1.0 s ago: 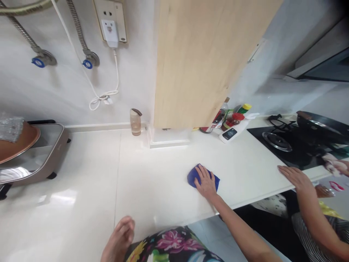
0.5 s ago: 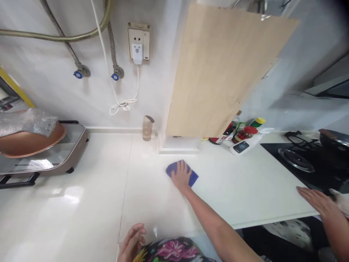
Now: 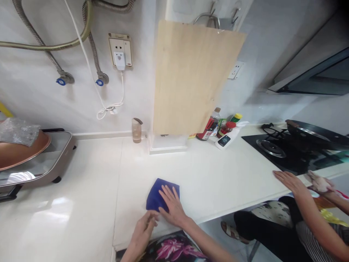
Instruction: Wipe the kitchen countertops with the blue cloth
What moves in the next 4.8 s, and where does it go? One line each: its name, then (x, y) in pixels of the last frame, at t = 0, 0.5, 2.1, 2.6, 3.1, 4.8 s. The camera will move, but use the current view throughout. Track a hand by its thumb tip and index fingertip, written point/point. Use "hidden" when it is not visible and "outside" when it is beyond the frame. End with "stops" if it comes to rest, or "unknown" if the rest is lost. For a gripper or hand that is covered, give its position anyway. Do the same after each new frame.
blue cloth: (162, 196) (164, 195) hidden hidden hidden (116, 151)
left hand: (155, 217)/(159, 217) (174, 199)/(175, 186) unknown
right hand: (162, 206)/(160, 191) (196, 198)/(194, 187) stops

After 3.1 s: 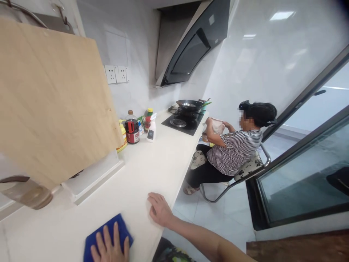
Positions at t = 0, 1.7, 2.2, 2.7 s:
blue cloth: hidden outside (47, 256) (102, 241)

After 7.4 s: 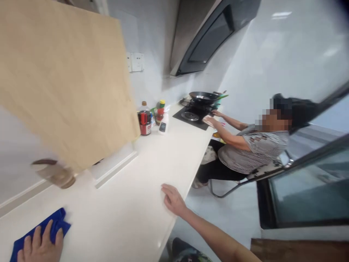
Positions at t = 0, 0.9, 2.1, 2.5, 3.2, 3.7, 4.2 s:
blue cloth: (40, 235) outside (151, 223) (153, 218) (157, 173) (139, 169) (103, 218)
left hand: (56, 229)/(48, 222) outside (162, 226)/(158, 206) (166, 220)/(161, 202) (165, 176)/(162, 165) (145, 169)/(143, 162) (112, 208)/(103, 203)
right hand: (168, 198)/(161, 190) (167, 200)/(161, 193) (169, 197)/(164, 188) (174, 188)/(167, 190) (183, 176)/(178, 172) stops

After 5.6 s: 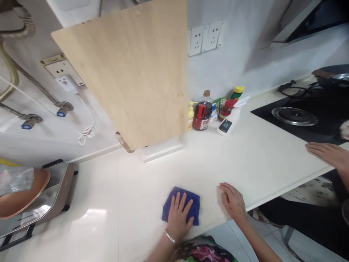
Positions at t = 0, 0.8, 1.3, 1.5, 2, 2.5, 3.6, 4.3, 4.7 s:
blue cloth: (182, 206) (130, 177) (130, 163) (129, 167) (124, 184) (124, 185) (131, 209) (130, 210) (121, 197)
left hand: (192, 218)/(193, 200) (138, 175)/(135, 167) (137, 161)/(133, 154) (137, 165)/(133, 158) (117, 202)/(119, 191) (116, 179)/(120, 174) (133, 203)/(138, 200) (144, 208)/(137, 194) (132, 195)/(128, 183)
right hand: (224, 194)/(220, 187) (212, 197)/(217, 186) stops

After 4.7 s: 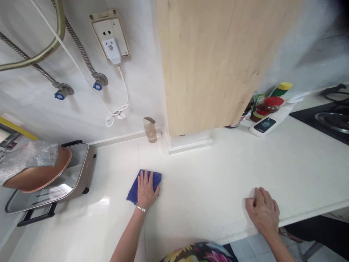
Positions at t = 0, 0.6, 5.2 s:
blue cloth: (144, 186) (134, 156) hidden
left hand: (157, 185)/(152, 172) (144, 150)/(137, 145) unknown
right hand: (250, 200)/(256, 188) (250, 201)/(255, 188) (250, 189)/(260, 180)

